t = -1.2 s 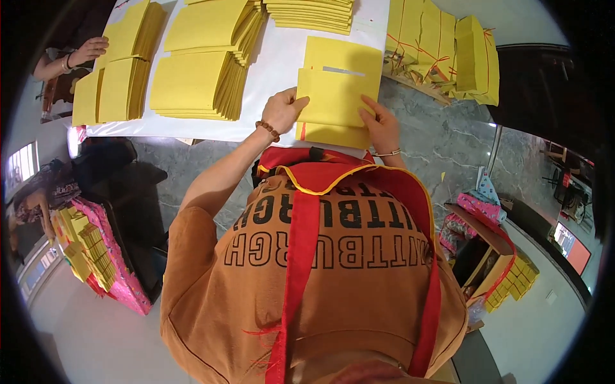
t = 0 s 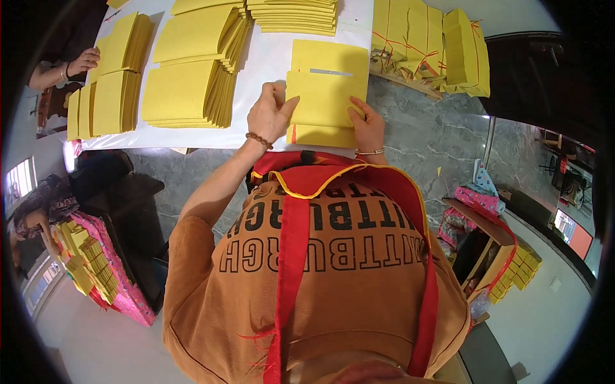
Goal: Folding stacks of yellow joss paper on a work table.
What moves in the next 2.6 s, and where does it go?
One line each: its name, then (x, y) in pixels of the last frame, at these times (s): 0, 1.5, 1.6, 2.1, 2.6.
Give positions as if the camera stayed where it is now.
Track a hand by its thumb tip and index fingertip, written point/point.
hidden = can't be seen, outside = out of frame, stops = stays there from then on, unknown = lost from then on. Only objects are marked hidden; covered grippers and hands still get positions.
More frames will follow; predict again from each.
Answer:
folded yellow joss paper: (324, 100) (326, 100) (326, 100) (326, 103) (349, 108)
left hand: (297, 100)/(287, 96) (318, 101)/(321, 83) (319, 99)/(322, 81) (326, 132)/(330, 99) (326, 116)/(347, 100)
right hand: (352, 111)/(352, 99) (314, 117)/(322, 89) (314, 118)/(322, 90) (337, 119)/(351, 94) (366, 101)/(365, 76)

